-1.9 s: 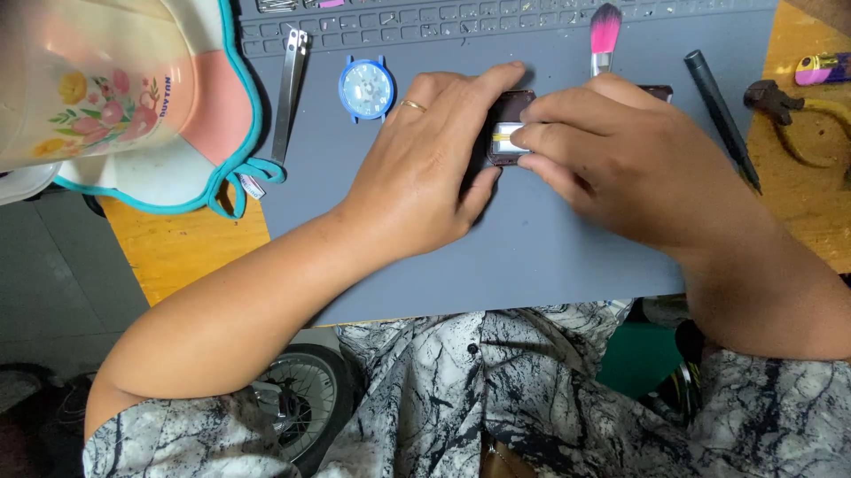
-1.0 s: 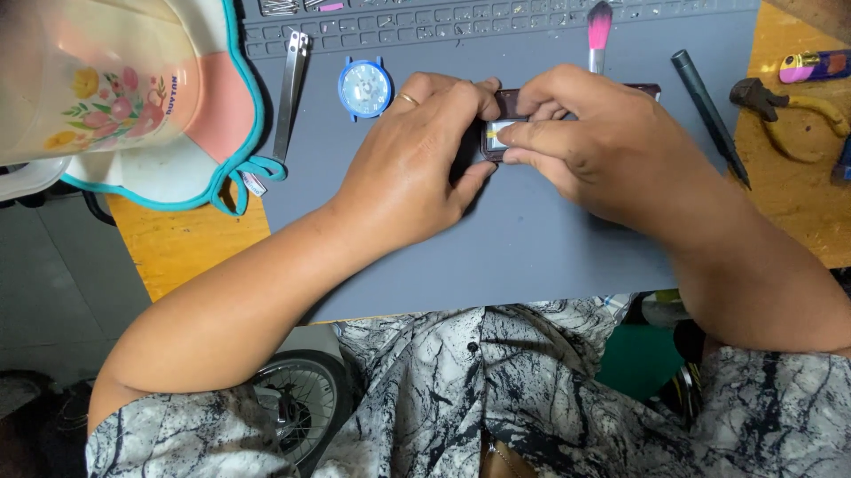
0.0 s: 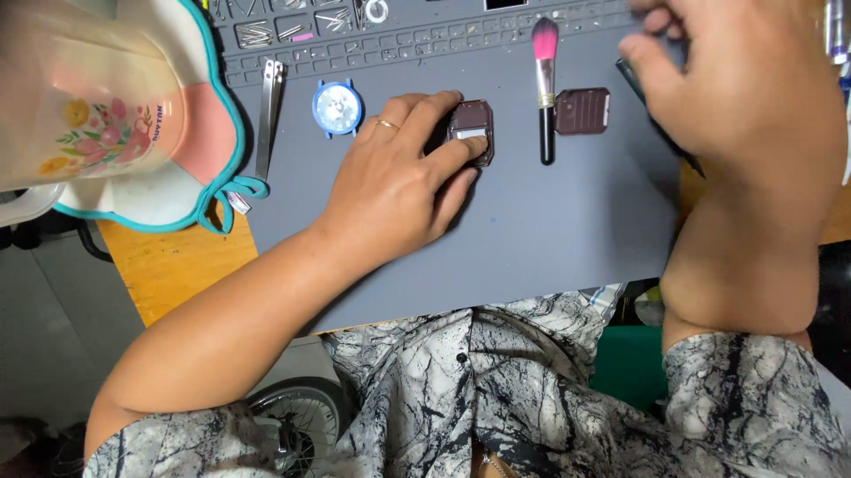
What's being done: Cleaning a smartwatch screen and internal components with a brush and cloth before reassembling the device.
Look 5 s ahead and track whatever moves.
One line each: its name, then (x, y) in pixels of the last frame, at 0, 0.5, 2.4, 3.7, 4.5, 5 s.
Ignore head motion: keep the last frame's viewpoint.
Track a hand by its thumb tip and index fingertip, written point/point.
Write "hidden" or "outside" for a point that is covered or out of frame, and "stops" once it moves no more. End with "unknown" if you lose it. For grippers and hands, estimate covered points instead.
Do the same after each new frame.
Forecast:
maroon watch back cover: (582, 112) (604, 79) (457, 129) hidden hidden hidden
dark navy cleaning cloth: hidden hidden hidden (466, 309) (490, 210) (466, 195)
left hand: (473, 169)/(475, 143) (476, 164)/(482, 132) (422, 124)/(429, 110) (398, 137)/(403, 119) (465, 190)/(449, 153) (446, 180)/(440, 174)
right hand: (640, 37)/(654, 25) (603, 88)/(620, 81) unknown

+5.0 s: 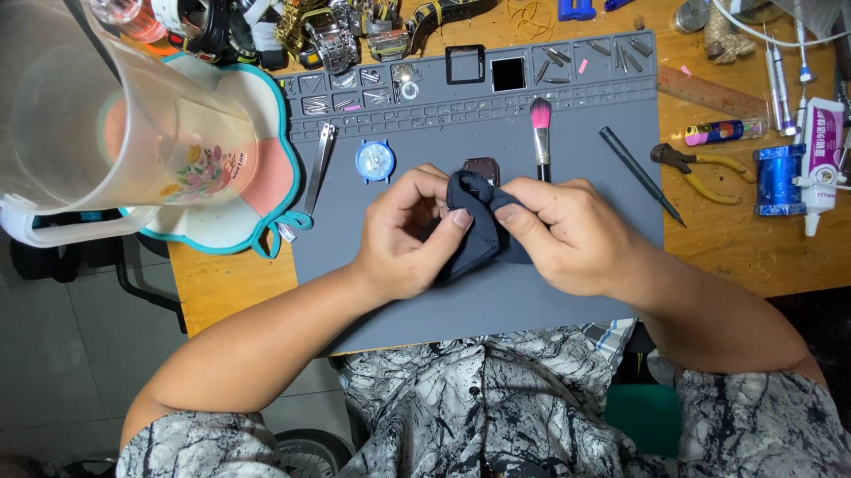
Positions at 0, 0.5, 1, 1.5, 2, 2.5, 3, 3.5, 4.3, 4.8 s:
left hand: (463, 210)/(459, 206) (471, 213)/(462, 206) (459, 207)/(449, 207) (463, 208)/(463, 203) (445, 193)/(441, 190) (465, 203)/(458, 199) (455, 197)/(448, 191) (471, 212)/(475, 209) (441, 191)/(435, 181) (450, 198)/(458, 197)
right hand: (509, 200)/(490, 217) (511, 185)/(489, 184) (507, 186)/(485, 186) (512, 194)/(490, 191) (525, 158)/(502, 162) (505, 186)/(486, 182) (502, 187)/(482, 170) (496, 194)/(486, 194) (515, 188)/(503, 186) (504, 216)/(489, 216)

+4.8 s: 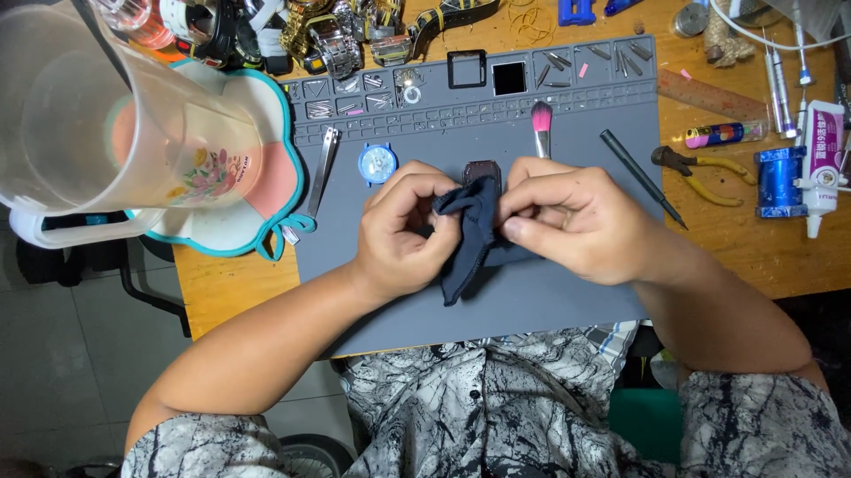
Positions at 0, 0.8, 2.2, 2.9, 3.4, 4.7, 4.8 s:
dark navy cleaning cloth: (473, 232) (503, 220) (500, 216) (515, 229) (509, 224) (498, 212) (499, 212)
left hand: (451, 199)/(458, 199) (469, 221)/(475, 184) (454, 212)/(462, 195) (451, 209)/(461, 191) (454, 209)/(469, 181) (472, 209)/(461, 209) (470, 212)/(460, 208)
right hand: (504, 217)/(490, 217) (500, 193)/(481, 187) (506, 198)/(510, 208) (513, 190)/(519, 207) (502, 198)/(504, 215) (504, 186)/(487, 179) (503, 193)/(491, 181)

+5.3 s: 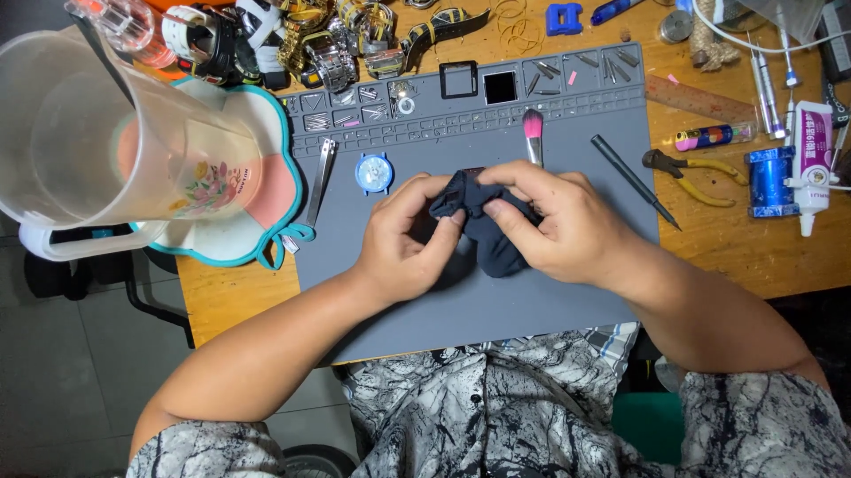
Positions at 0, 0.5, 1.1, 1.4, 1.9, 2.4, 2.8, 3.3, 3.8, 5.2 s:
maroon smartwatch body: (472, 175) (472, 175) (472, 175) (472, 175) (472, 175) (485, 200) (466, 176) (463, 165) stops
maroon watch back cover: hidden hidden (474, 193) (484, 212) (696, 135) (665, 139) (512, 167) (520, 152) (500, 158) (472, 177)
dark navy cleaning cloth: (484, 220) (491, 238) (484, 218) (481, 213) (663, 181) (630, 136) stops
left hand: (454, 204)/(466, 199) (447, 206)/(461, 226) (449, 202)/(455, 216) (469, 237)/(446, 219) (471, 221)/(478, 191) (482, 234)/(472, 149) (478, 211)/(465, 145) (478, 208)/(460, 140) (475, 206)/(454, 134) (460, 195)/(459, 150)
right hand: (499, 194)/(482, 195) (506, 201)/(503, 226) (526, 177)/(525, 120) (494, 216)/(491, 209) (688, 142)/(712, 132) (679, 140)/(693, 131) (514, 169)/(523, 125) (526, 152)/(539, 123) (507, 166)/(517, 128) (487, 189)/(491, 154)

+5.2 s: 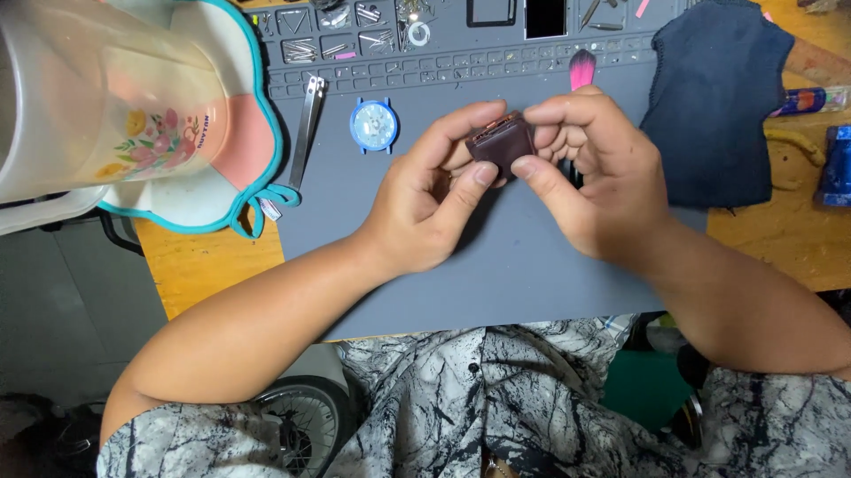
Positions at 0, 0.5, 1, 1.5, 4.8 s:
maroon smartwatch body: (499, 138) (500, 140) (501, 142) (510, 156) (541, 167)
maroon watch back cover: (504, 147) (505, 153) (503, 149) (511, 167) (522, 177)
left hand: (488, 172)/(492, 109) (489, 181)/(496, 110) (489, 175)/(497, 112) (489, 180)/(514, 135) (477, 218)/(508, 153)
right hand: (520, 162)/(533, 118) (519, 163)/(539, 126) (519, 163)/(529, 116) (525, 159)/(529, 140) (556, 204)/(547, 201)

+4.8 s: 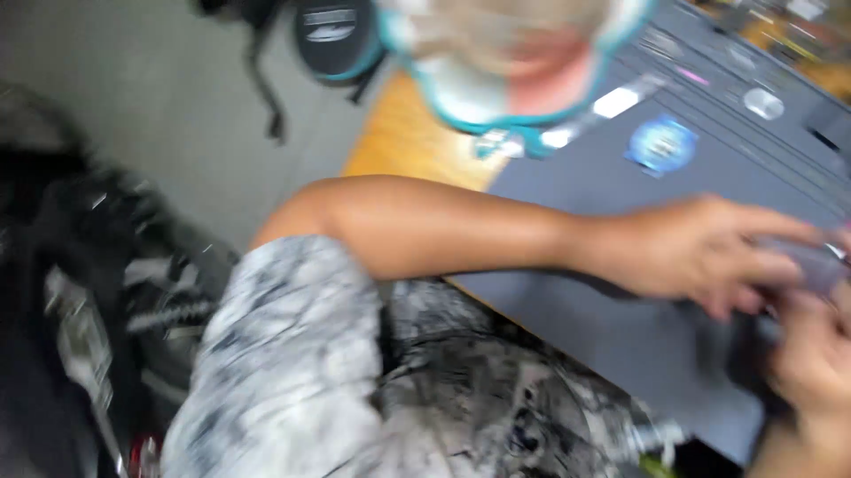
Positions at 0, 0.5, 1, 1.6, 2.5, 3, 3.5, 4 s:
maroon smartwatch body: (806, 266) (739, 217) (758, 223) (735, 215) (712, 253) (700, 240) stops
maroon watch back cover: (803, 263) (787, 201) (808, 223) hidden hidden hidden hidden hidden
square smartwatch display panel: (819, 134) (819, 134) (819, 134) (819, 134) (815, 128) (746, 187) (700, 203) (725, 201)
left hand: (785, 272)/(831, 237) (783, 174)/(798, 180) (773, 217)/outside (759, 240)/(817, 178) (733, 267)/(791, 242) (784, 191)/(815, 148) (764, 233)/(806, 161) (777, 257)/outside
right hand: (788, 304)/(771, 295) (801, 235)/(820, 169) (801, 238)/(848, 204) (807, 233)/(817, 192) (841, 148)/outside (823, 205)/outside (806, 274)/outside outside

